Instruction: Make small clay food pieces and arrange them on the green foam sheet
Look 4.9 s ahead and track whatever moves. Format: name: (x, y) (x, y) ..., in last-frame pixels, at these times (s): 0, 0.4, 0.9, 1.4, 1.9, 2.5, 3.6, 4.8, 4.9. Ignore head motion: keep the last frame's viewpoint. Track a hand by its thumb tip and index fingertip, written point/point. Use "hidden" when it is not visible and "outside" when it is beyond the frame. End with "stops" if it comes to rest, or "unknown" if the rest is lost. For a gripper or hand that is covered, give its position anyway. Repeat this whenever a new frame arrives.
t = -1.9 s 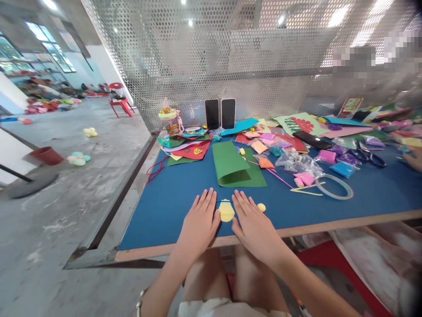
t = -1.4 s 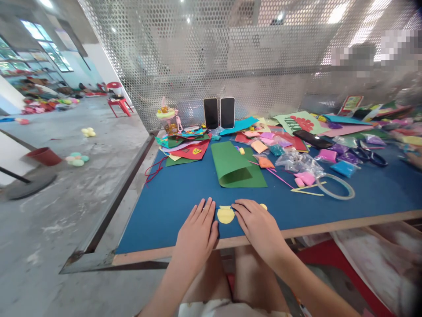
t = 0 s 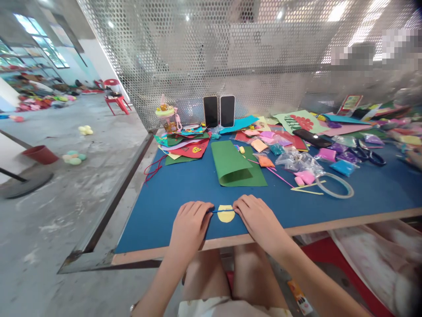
larger yellow clay piece: (226, 215) (227, 213) (229, 213) (228, 212) (227, 215) hidden (242, 204) stops
thin blue modeling tool: (225, 210) (235, 206) (265, 196) (296, 184) (296, 184) (296, 184) hidden hidden hidden
small bag of orange clay: (265, 161) (265, 161) (265, 161) (265, 161) (265, 161) (265, 161) (266, 154) (265, 188) (260, 187)
left hand: (210, 211)/(213, 208) (215, 225)/(226, 214) (232, 233)/(231, 208) (222, 213)/(228, 207) (218, 225)/(225, 208) (230, 222)/(230, 219) (240, 207)/(245, 197) (262, 188)/(256, 192) (254, 184)/(250, 188)
right hand: (237, 207)/(235, 212) (251, 200)/(247, 204) (304, 183)/(302, 181) (263, 210)/(248, 201) (241, 226)/(226, 209) (241, 237)/(226, 214) (265, 157)/(266, 141) (262, 186)/(258, 198) (257, 186)/(254, 197)

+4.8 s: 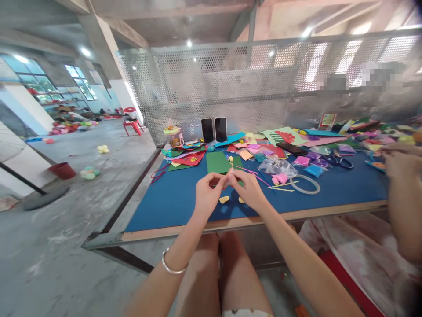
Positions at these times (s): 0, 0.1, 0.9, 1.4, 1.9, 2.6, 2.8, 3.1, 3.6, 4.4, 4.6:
small bag of orange clay: (233, 178) (231, 178) (232, 175) (225, 170) (229, 164) (230, 168) (232, 166) (235, 163) (234, 164) (233, 162) (234, 166)
pinch of orange clay: hidden hidden hidden hidden hidden hidden (210, 163) (215, 177) (223, 198) stops
left hand: (230, 176)/(229, 182) (225, 175)/(225, 179) (220, 179)/(223, 177) (217, 176)/(219, 175) (219, 171)/(219, 169) (219, 171)/(220, 170) (208, 165)/(210, 164) (224, 196)/(226, 198) (220, 202)/(225, 197) (226, 161)/(223, 161) (227, 162)/(225, 164)
right hand: (230, 175)/(230, 185) (227, 176)/(227, 185) (226, 178)/(229, 188) (224, 174)/(222, 164) (219, 169)/(220, 167) (221, 171)/(225, 168) (225, 165)/(229, 164) (229, 158)/(233, 159) (231, 157)/(232, 159) stops

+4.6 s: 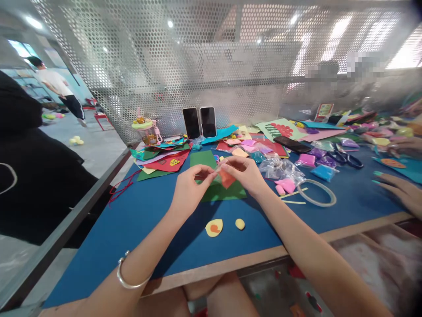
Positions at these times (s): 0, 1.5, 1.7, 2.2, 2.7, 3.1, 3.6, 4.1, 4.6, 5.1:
larger yellow clay piece: (214, 228) (214, 228) (214, 228) (214, 228) (214, 228) (216, 228) (209, 201) (208, 178) (213, 182) (208, 182)
small bag of orange clay: (227, 176) (223, 187) (223, 188) (222, 190) (224, 188) (252, 168) hidden hidden hidden (242, 173)
pinch of orange clay: (214, 229) (214, 229) (214, 229) (214, 229) (214, 229) (214, 229) (209, 205) (208, 179) (212, 182) (208, 183)
left hand: (217, 173)/(214, 175) (212, 178)/(210, 180) (211, 178)/(210, 181) (215, 177)/(212, 181) (214, 179)/(212, 180) (217, 219)/(215, 204) (211, 200)/(208, 195) (211, 178)/(206, 175) (213, 185)/(211, 179) (211, 183)/(208, 178)
right hand: (221, 166)/(221, 165) (216, 174)/(219, 176) (214, 175)/(216, 174) (214, 178)/(217, 178) (217, 175)/(218, 175) (244, 156)/(243, 156) (223, 174)/(219, 164) (211, 181)/(212, 176) (217, 181)/(218, 177) (211, 184)/(207, 183)

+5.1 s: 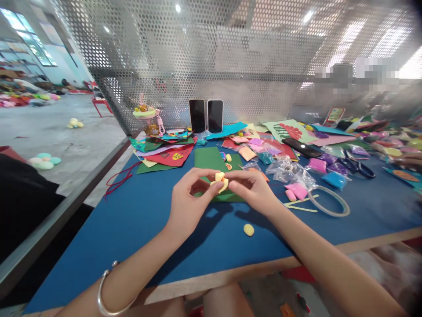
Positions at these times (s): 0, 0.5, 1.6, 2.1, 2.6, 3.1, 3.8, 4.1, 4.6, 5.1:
left hand: (224, 184)/(220, 177) (222, 184)/(223, 178) (217, 185)/(207, 170) (225, 188)/(226, 185) (218, 181)/(215, 181) (228, 190)/(214, 181) (220, 188)/(223, 183) (215, 181)/(213, 177) (220, 188)/(216, 188) (226, 191)/(221, 187)
right hand: (225, 185)/(218, 183) (222, 192)/(225, 184) (228, 182)/(229, 181) (223, 191)/(221, 174) (223, 187)/(221, 181) (226, 182)/(219, 181) (223, 191)/(222, 171) (225, 181)/(226, 176) (222, 191)/(221, 185) (222, 185)/(225, 180)

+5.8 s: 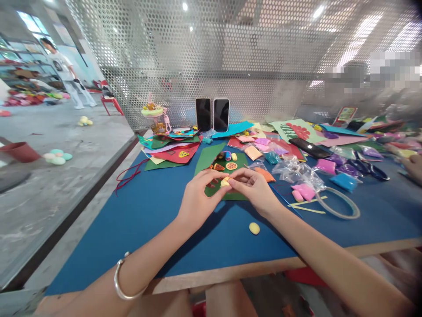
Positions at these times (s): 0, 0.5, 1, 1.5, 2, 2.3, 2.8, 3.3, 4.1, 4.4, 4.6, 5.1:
left hand: (229, 185)/(230, 178) (226, 184)/(227, 180) (224, 180)/(225, 180) (234, 192)/(229, 177) (230, 189)/(228, 183) (229, 186)/(226, 189) (225, 182)/(218, 177) (230, 189)/(228, 178) (230, 186)/(226, 187) (232, 186)/(225, 187) (230, 188)/(226, 180) (221, 181)/(223, 180)

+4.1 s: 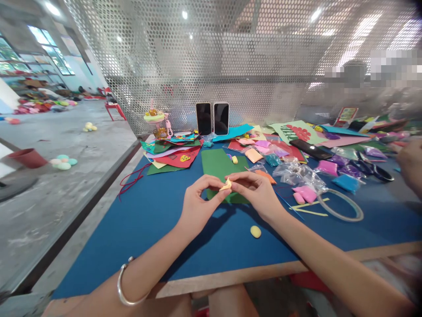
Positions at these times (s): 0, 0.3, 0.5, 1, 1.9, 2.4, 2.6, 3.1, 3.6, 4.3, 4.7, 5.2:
left hand: (231, 190)/(227, 191) (233, 190)/(226, 190) (231, 192)/(226, 184) (222, 185)/(224, 184) (224, 185)/(224, 182) (228, 189)/(227, 186) (222, 183)/(222, 183) (227, 186)/(226, 184) (224, 183)/(225, 183) (224, 186)/(224, 180) (222, 188)/(230, 177) (228, 191)/(232, 179)
right hand: (230, 186)/(231, 181) (232, 186)/(227, 182) (230, 190)/(228, 187) (229, 186)/(227, 182) (238, 178)/(226, 184) (225, 193)/(229, 187) (225, 191)/(226, 180) (231, 182)/(231, 179) (231, 182)/(231, 177) (226, 191)/(222, 184) (233, 179)/(224, 177) (227, 186)/(228, 186)

